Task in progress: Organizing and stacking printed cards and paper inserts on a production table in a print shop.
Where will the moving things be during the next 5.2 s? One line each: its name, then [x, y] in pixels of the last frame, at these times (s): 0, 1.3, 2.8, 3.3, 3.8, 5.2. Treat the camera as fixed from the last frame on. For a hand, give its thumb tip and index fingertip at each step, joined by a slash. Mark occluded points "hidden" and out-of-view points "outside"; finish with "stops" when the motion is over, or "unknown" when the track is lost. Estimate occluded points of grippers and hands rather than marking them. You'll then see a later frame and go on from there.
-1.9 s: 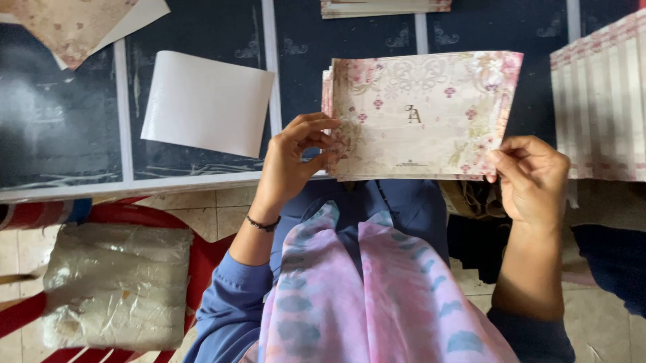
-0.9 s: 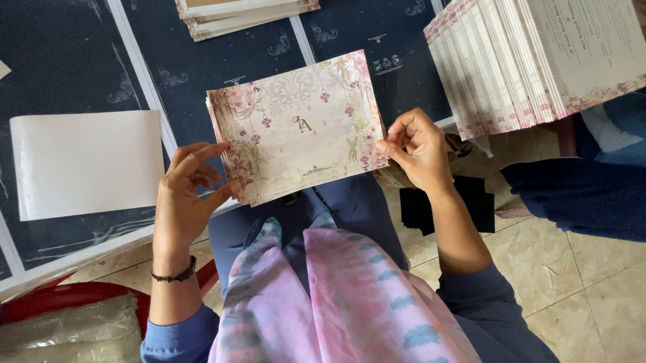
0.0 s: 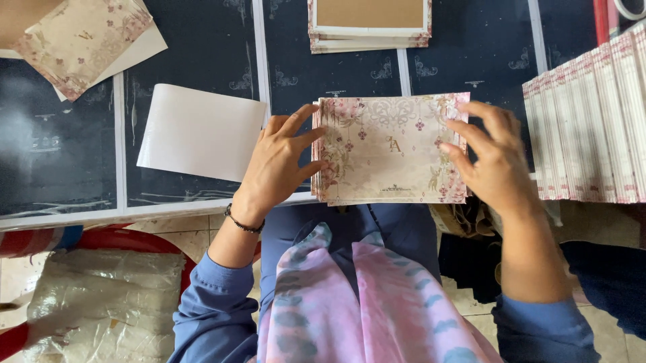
brown-backed invitation board: [369, 12] outside outside hidden hidden hidden
left hand: [322, 166]/[326, 133] [320, 165]/[322, 129] [325, 165]/[322, 112] [316, 167]/[316, 112] [321, 167]/[321, 130] [218, 176]/[219, 173]
right hand: [445, 144]/[448, 123] outside outside unknown

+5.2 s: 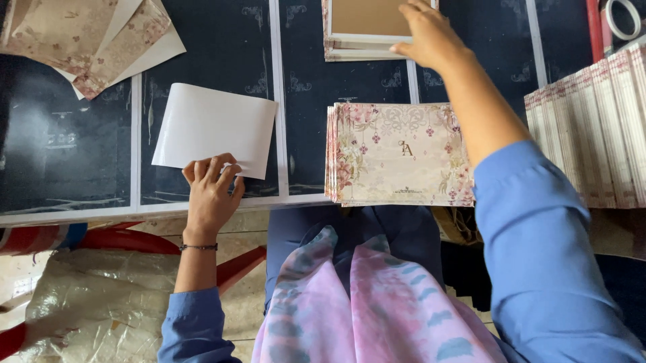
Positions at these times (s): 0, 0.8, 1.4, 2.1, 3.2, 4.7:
floral monogram sheet with white back: [216, 130] [213, 128] [214, 127] [232, 104] [422, 120] [392, 149]
brown-backed invitation board: [376, 14] [379, 7] [385, 58] [397, 152] [361, 183] hidden
left hand: [238, 176]/[240, 172] [235, 172]/[237, 169] [235, 170]/[236, 167] [162, 49]/[163, 50] [327, 154]/[319, 147] [338, 173]/[325, 173]
right hand: [393, 50]/[401, 5] [394, 49]/[394, 24] unknown

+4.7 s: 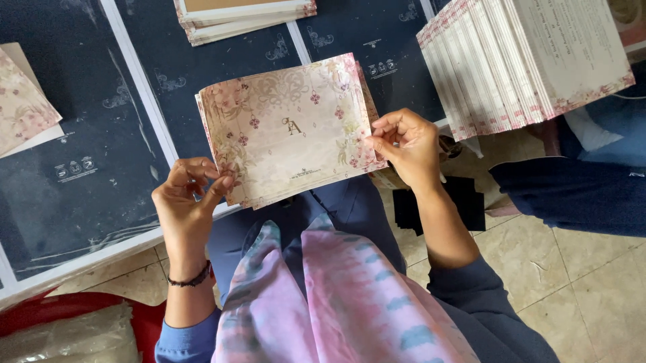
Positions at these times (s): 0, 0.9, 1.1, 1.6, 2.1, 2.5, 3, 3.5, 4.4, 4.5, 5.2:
brown-backed invitation board: [242, 4] [242, 4] [242, 4] [242, 4] [242, 4] [242, 4] outside outside [279, 144] [282, 143] [297, 135]
left hand: [234, 175]/[220, 179] [227, 182]/[216, 157] [230, 184]/[216, 157] [217, 142]/[205, 113] [212, 138]/[205, 109] [194, 160]/[196, 141] [189, 163]/[196, 154] [186, 162]/[194, 155] [194, 154]/[208, 134] [202, 147]/[211, 131] [239, 106]/[213, 111]
right hand: [364, 140]/[375, 123] [363, 141]/[361, 127] [362, 142]/[360, 127] [361, 136]/[358, 125] [323, 121]/[330, 68] [273, 25]/outside [281, 22]/outside [280, 14]/outside [369, 144]/[370, 118] [384, 116]/[388, 96] [365, 95]/[379, 115]

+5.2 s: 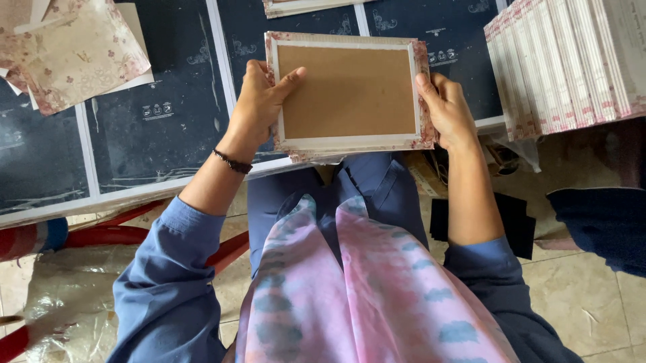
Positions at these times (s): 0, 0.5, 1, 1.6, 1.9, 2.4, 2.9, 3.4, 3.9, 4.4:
brown-backed invitation board: [346, 92] [370, 86] [368, 99] [366, 104] [367, 101] [368, 103] [361, 78] [356, 97] [359, 99] [361, 96]
stack of floral invitation cards: [349, 95] [380, 64] [379, 66] [369, 69] [367, 69] [362, 72] [342, 78] [332, 96] [301, 110] [268, 127]
left hand: [298, 68]/[274, 73] [300, 84]/[269, 23] [306, 108]/[264, 14] [316, 107]/[283, 37] [306, 119]/[289, 69] [298, 117]/[281, 68] [290, 116]/[290, 107] [286, 126]/[279, 113] [311, 160]/[285, 119] [255, 126]/[243, 103]
right hand: [419, 75]/[431, 98] [456, 87]/[482, 55] [434, 97]/[480, 33] [415, 101]/[440, 44] [415, 104]/[424, 67] [412, 117]/[417, 84] [437, 105]/[440, 97] [421, 116]/[418, 109] [430, 159]/[435, 113] [429, 153]/[446, 132]

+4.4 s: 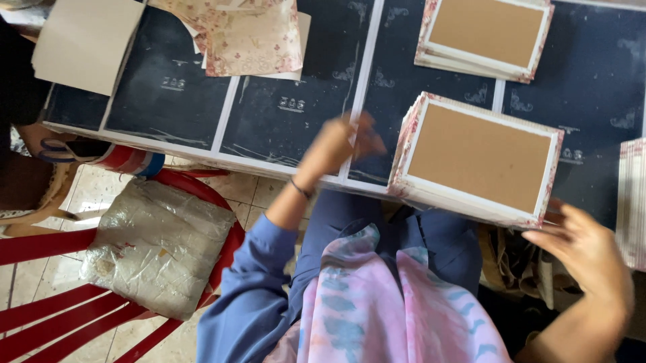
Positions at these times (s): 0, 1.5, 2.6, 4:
floral monogram sheet: [252, 40] [297, 80] [487, 120] [492, 157]
left hand: [374, 147]/[372, 124] [267, 78]/[273, 74] [381, 123]/[394, 104] [418, 173]/[418, 162]
right hand: [529, 238]/[555, 225] [335, 166]/[333, 165] [536, 195]/[548, 189] [546, 218]/[563, 214]

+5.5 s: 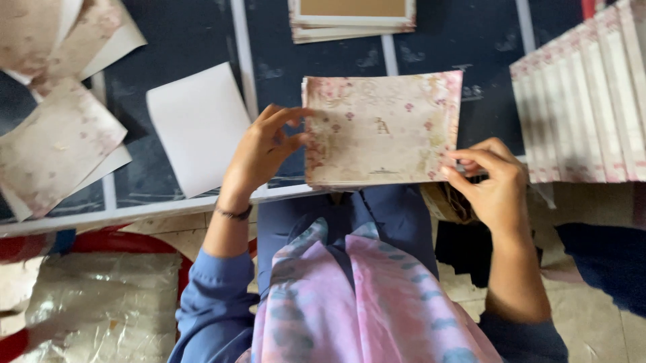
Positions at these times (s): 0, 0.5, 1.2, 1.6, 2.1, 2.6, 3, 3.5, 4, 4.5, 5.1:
floral monogram sheet with white back: [202, 129] [202, 129] [202, 129] [202, 129] [185, 106] [276, 129] [376, 94] [407, 107] [391, 120] [391, 121] [378, 124]
brown-backed invitation board: [352, 7] [352, 7] [352, 7] outside [369, 107] [388, 148] [388, 148] hidden hidden hidden hidden
left hand: [307, 136]/[309, 117] [307, 135]/[312, 99] [296, 119]/[292, 91] [153, 132]/[164, 110] [130, 102]/[132, 104] [217, 94]/[202, 106] [290, 152]/[232, 133] [314, 142]/[305, 143] [308, 149]/[304, 149] stops
right hand: [444, 168]/[449, 154] [420, 148]/[437, 93] [374, 39]/outside outside [413, 159]/[406, 147] [441, 147]/[454, 128] [387, 178]/[381, 165] [482, 165]/[490, 160] [462, 164]/[467, 160] [457, 162]/[466, 159] [444, 159]/[455, 155]

